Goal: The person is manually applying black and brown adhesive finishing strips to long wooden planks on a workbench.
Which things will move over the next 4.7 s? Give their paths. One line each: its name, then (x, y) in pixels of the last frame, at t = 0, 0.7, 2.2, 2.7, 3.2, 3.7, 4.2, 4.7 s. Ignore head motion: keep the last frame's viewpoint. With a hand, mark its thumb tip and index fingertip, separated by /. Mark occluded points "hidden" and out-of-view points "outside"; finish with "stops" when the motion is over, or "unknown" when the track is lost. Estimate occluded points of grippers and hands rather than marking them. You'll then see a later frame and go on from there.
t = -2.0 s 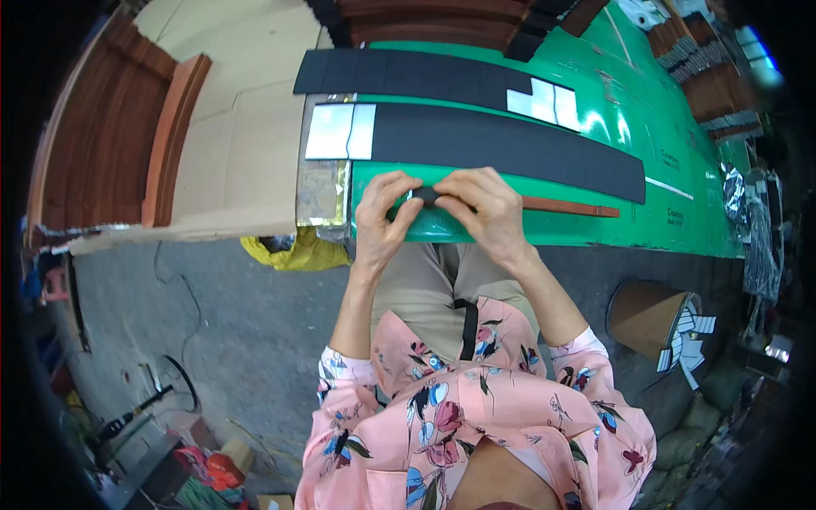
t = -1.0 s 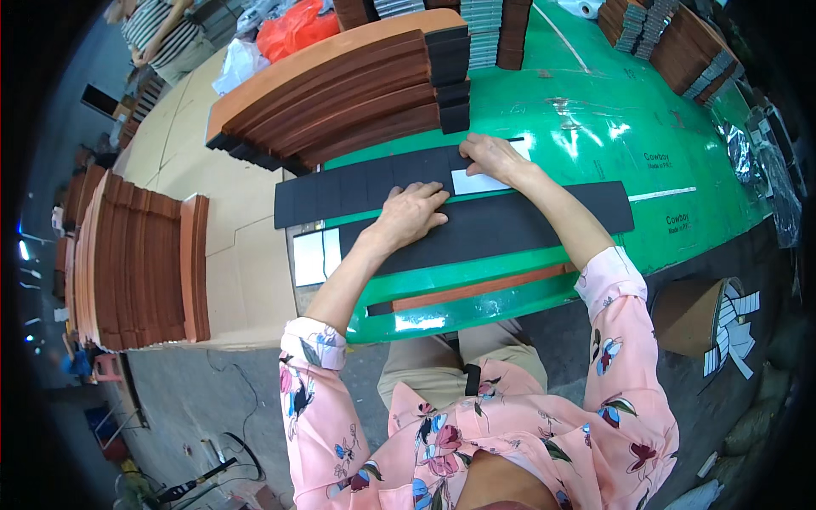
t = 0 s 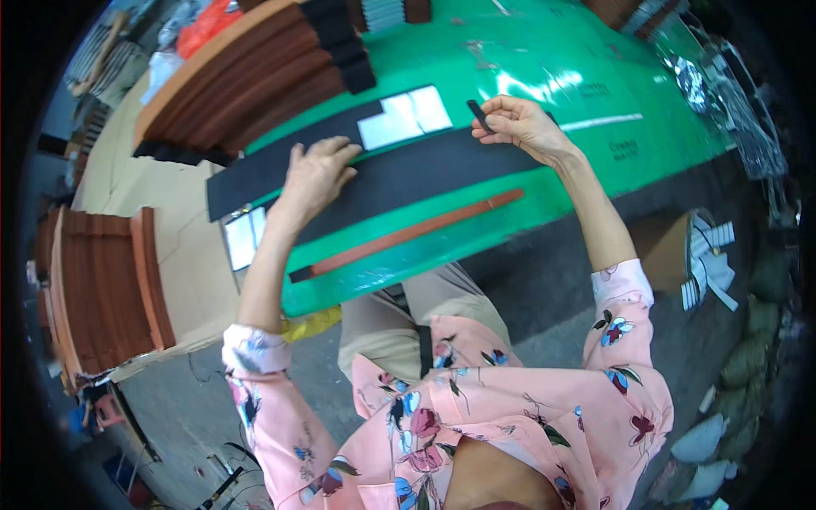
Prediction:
small black adhesive strip: (479, 116) (511, 195) (492, 212) stops
left hand: (355, 175)/(360, 151) (482, 223)/(473, 208) stops
right hand: (485, 119)/(479, 118) (517, 206)/(513, 190) (508, 216)/(501, 202) (507, 215)/(501, 204) (508, 215)/(502, 205) (509, 214)/(503, 198) stops

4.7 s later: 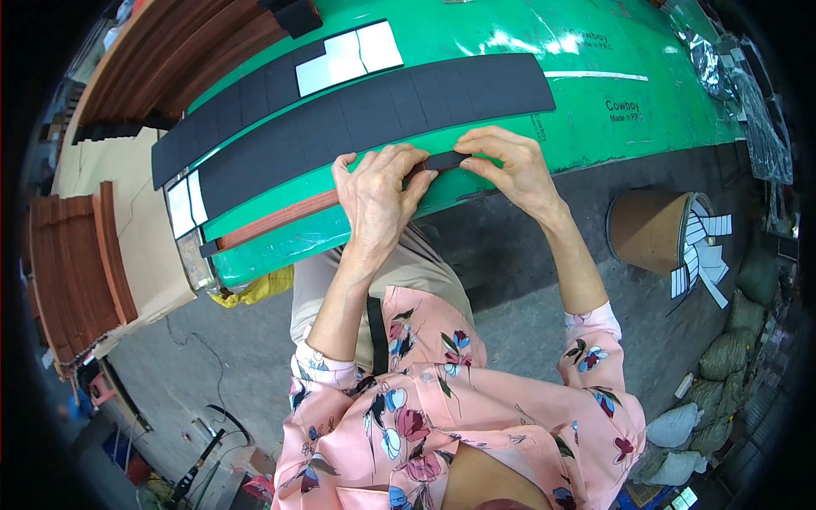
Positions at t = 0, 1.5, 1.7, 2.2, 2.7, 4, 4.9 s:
long reddish-brown wooden plank: (328, 199) (314, 204) (327, 204) (306, 210) (309, 200) outside outside
small black adhesive strip: (442, 161) (444, 154) (448, 154) (458, 154) (468, 151) hidden hidden
left hand: (431, 175)/(421, 159) (428, 165)/(430, 151) (442, 178)/(453, 155) (358, 210)/(341, 177) (179, 272)/(198, 255) (83, 123)/(86, 111) (133, 283)/(116, 275)
right hand: (467, 165)/(463, 148) (460, 162)/(458, 141) (476, 170)/(467, 147) (488, 166)/(489, 133) (485, 131)/(474, 129) outside (346, 191)/(325, 194)

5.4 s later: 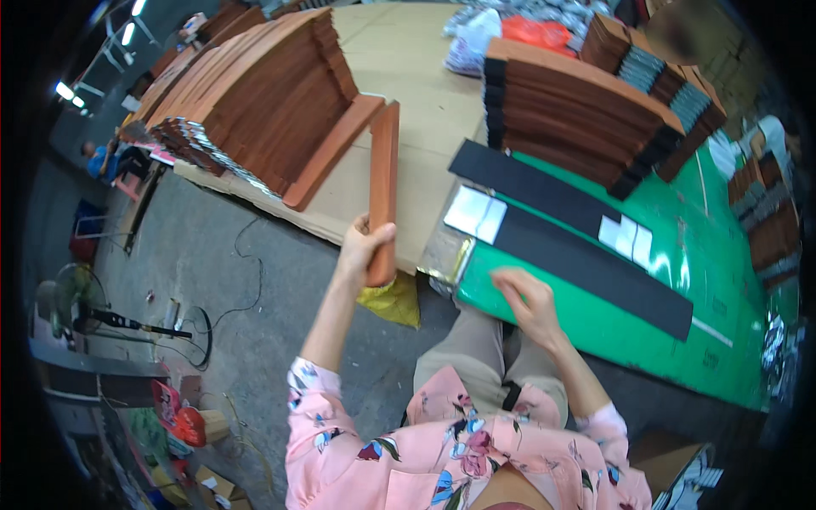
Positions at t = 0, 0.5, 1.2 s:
long reddish-brown wooden plank: (384, 191) (573, 266) (574, 303)
left hand: (394, 228)/(379, 216) (542, 350)/(537, 307) (490, 283)/(489, 257)
right hand: (503, 287)/(496, 276) (547, 297)/(545, 280) (591, 328)/(588, 306)

